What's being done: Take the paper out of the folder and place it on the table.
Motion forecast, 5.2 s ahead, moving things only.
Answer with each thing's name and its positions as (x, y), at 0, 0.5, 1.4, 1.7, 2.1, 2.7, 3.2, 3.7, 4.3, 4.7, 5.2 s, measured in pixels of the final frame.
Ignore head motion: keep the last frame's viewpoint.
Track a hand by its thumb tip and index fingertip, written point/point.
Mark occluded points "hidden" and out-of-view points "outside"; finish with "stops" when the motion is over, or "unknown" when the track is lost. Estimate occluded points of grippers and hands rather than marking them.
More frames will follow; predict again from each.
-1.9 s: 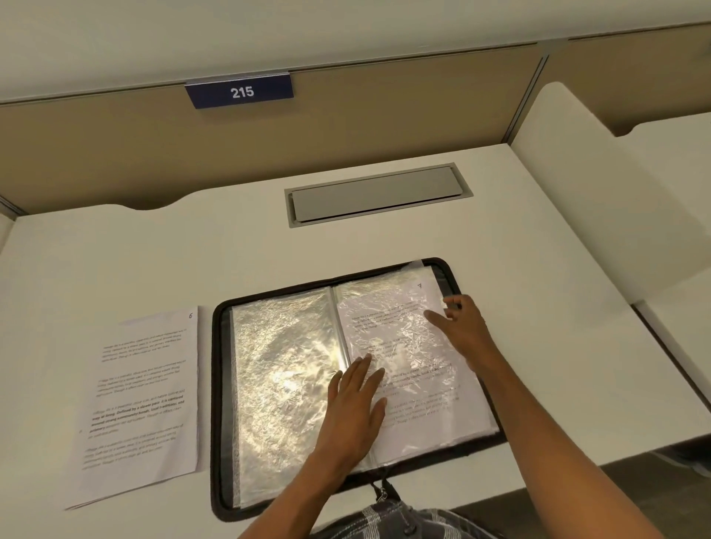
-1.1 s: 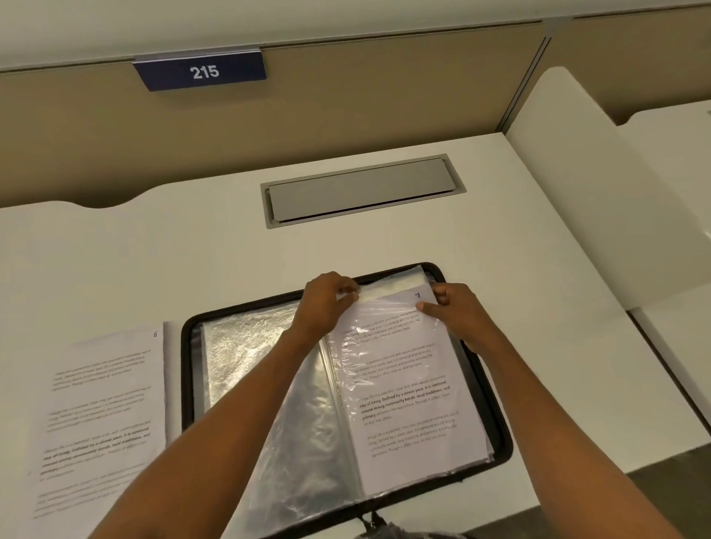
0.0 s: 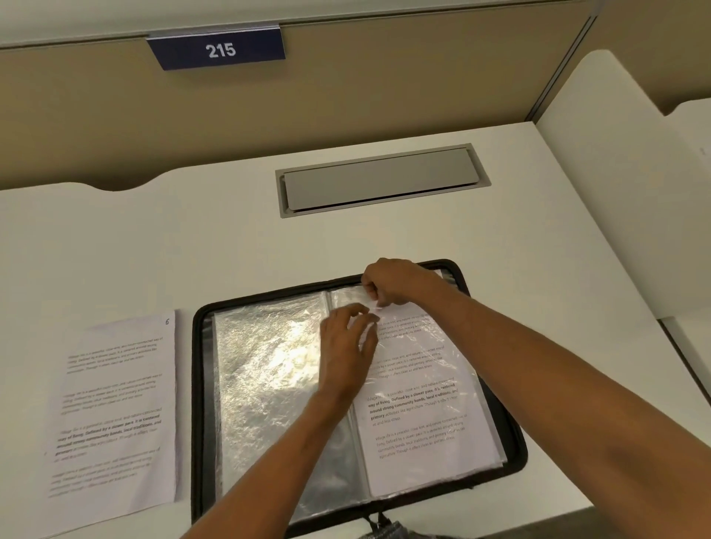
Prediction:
printed sheet numbered 7: (422, 395) (421, 388) (398, 326) (389, 276) (385, 246) (339, 324) (243, 374) (174, 374) (94, 439) (105, 426) (111, 421)
left hand: (373, 330)/(374, 321) (402, 383)/(405, 362) (427, 400)/(425, 364) (427, 399)/(425, 363) (429, 394)/(425, 366) (321, 334)/(292, 310) (211, 366)/(215, 345) (130, 391)/(136, 375) (34, 445)/(28, 441) (50, 432)/(35, 429) (69, 430)/(50, 413)
right hand: (382, 303)/(379, 300) (380, 291)/(378, 291) (392, 259)/(383, 248) (387, 207)/(381, 195) (389, 169)/(380, 162) (366, 269)/(361, 269) (279, 306)/(283, 298) (235, 360)/(243, 341) (168, 415)/(166, 417) (175, 404)/(175, 399) (155, 423)/(159, 384)

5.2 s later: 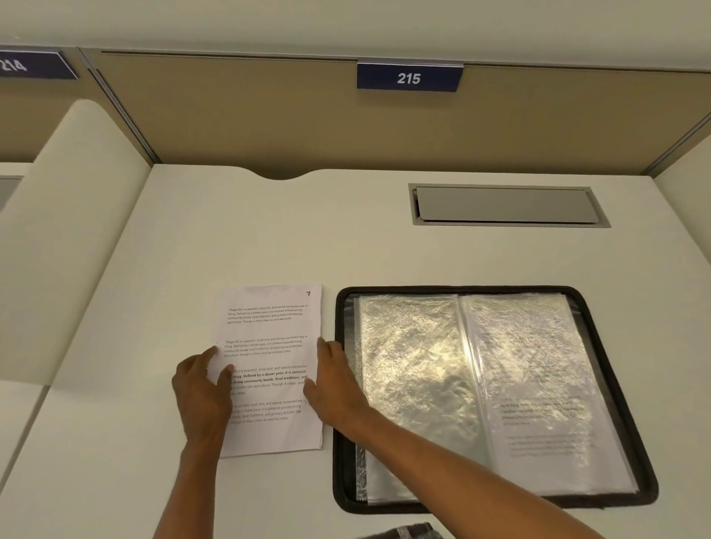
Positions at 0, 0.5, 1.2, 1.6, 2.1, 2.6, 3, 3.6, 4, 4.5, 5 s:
clear plastic sleeve: (542, 390) (542, 390) (542, 390) (542, 390) (542, 392) (509, 373) (418, 391) (411, 391) (406, 393) stops
clear plastic sleeve: hidden hidden hidden hidden hidden (622, 421) (622, 421) (622, 421) (594, 412) (587, 404) (572, 391)
left hand: (228, 371)/(214, 353) (272, 364)/(258, 342) (504, 417)/(504, 380) (505, 423)/(499, 388) (512, 414)/(502, 383) (523, 363)/(524, 372) (406, 364)/(417, 367) (368, 369)/(360, 352) (533, 422)/(534, 388) (505, 382)/(499, 354) (500, 299)/(499, 291)
right hand: (309, 379)/(312, 345) (350, 374)/(349, 340) (517, 405)/(516, 376) (578, 403)/(592, 389) (607, 397)/(610, 400) (515, 401)/(526, 401) (514, 385)/(515, 380) (575, 386)/(587, 371) (590, 371)/(591, 368) (568, 326)/(581, 321) (572, 316)/(577, 314)

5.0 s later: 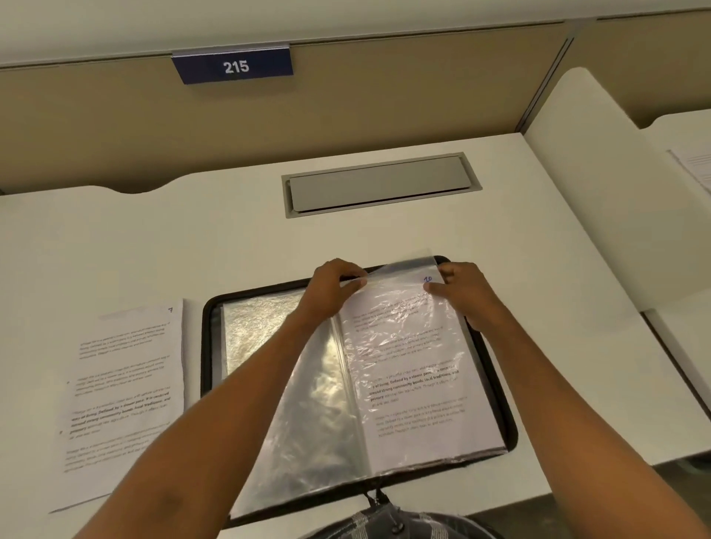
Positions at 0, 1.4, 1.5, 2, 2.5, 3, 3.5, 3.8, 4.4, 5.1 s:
printed sheet numbered 10: (413, 372) (408, 359) (405, 351) (398, 325) (385, 252) (375, 230) (323, 298) (288, 325) (203, 350) (106, 404)
left hand: (362, 282)/(363, 274) (419, 372)/(422, 339) (422, 374)/(423, 341) (423, 376)/(422, 342) (426, 377)/(424, 343) (411, 360)/(410, 331) (295, 316)/(272, 289) (258, 338)/(261, 331) (160, 369)/(165, 364) (47, 406)/(42, 401)
right hand: (426, 288)/(430, 285) (375, 272)/(373, 272) (374, 272)/(370, 266) (386, 262)/(379, 251) (390, 185)/(384, 187) (391, 182)/(382, 179) (336, 250)/(327, 250) (305, 279)/(306, 273) (257, 350)/(259, 347) (172, 392)/(172, 383)

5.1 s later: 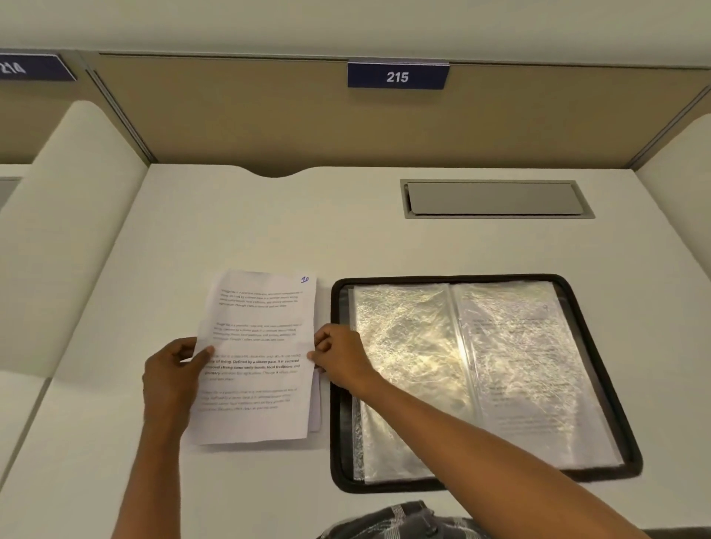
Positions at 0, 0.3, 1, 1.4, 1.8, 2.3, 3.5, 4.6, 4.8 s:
clear plastic sleeve: (533, 372) (533, 372) (533, 372) (533, 372) (533, 372) (533, 372) (496, 364) (403, 382) (404, 377)
left hand: (212, 348)/(207, 342) (214, 346)/(204, 339) (232, 359)/(213, 342) (271, 361)/(254, 338) (424, 374)/(418, 343) (495, 390)/(494, 362) (487, 326)/(483, 327) (358, 340)/(350, 325) (438, 330)/(431, 306)
right hand: (312, 356)/(315, 348) (309, 350)/(314, 341) (304, 367)/(309, 337) (340, 362)/(339, 334) (455, 364)/(450, 344) (547, 377)/(557, 357) (501, 358)/(509, 357) (558, 353)/(558, 337) (554, 327)/(559, 312)

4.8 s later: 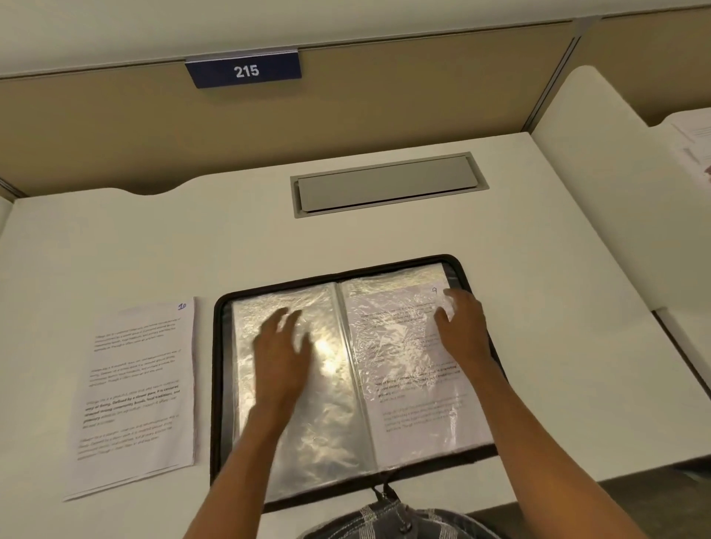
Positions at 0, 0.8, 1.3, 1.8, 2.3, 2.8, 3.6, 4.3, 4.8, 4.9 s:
printed sheet numbered 9: (416, 372) (416, 372) (416, 372) (422, 368) (409, 339) (400, 300) (370, 220) (212, 336) (138, 364) (116, 385)
left hand: (313, 335)/(307, 311) (377, 281)/(377, 270) (377, 283)/(379, 282) (378, 300)/(379, 288) (428, 365)/(430, 338) (432, 370)/(433, 340) (431, 361)/(433, 334) (197, 342)/(202, 335) (95, 388)/(106, 378) (82, 400)/(93, 393)
right hand: (439, 311)/(445, 294) (447, 278)/(446, 275) (436, 257)/(431, 250) (391, 293)/(387, 291) (394, 266)/(390, 262) (403, 236)/(395, 235) (393, 174)/(387, 179) (238, 294)/(234, 296) (192, 335)/(203, 328) (174, 373)/(183, 362)

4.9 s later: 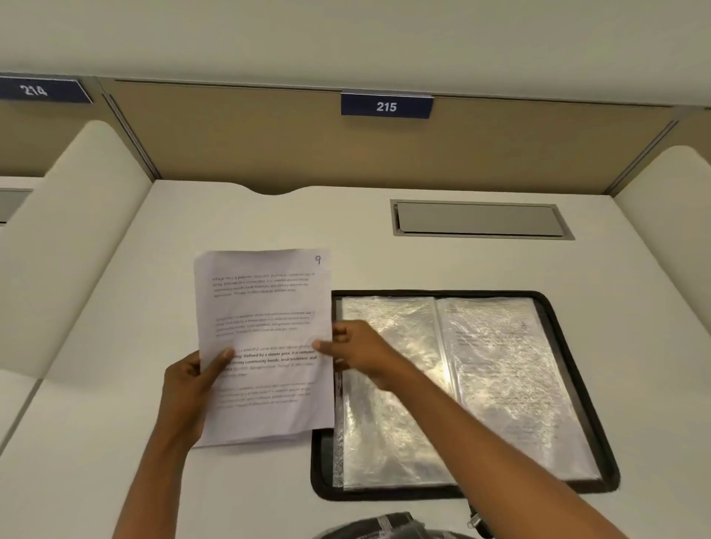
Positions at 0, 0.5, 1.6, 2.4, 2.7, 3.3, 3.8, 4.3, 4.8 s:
printed sheet numbered 9: (267, 345) (241, 360) (248, 364) stops
clear plastic sleeve: (513, 386) (513, 386) (513, 386) (513, 386) (508, 391) (506, 382) (414, 385) (399, 388) (402, 388)
left hand: (232, 353)/(235, 350) (193, 364)/(194, 360) (253, 362)/(238, 338) (483, 392)/(481, 362) (483, 395)/(479, 367) (501, 355)/(484, 342) (396, 359)/(406, 357) (353, 355)/(352, 361) (368, 353)/(358, 332)
right hand: (315, 345)/(315, 338) (293, 361)/(297, 360) (344, 351)/(346, 329) (513, 382)/(525, 358) (550, 387)/(562, 373) (509, 378)/(516, 379) (463, 377)/(464, 367) (490, 380)/(489, 370) (546, 357)/(550, 348)

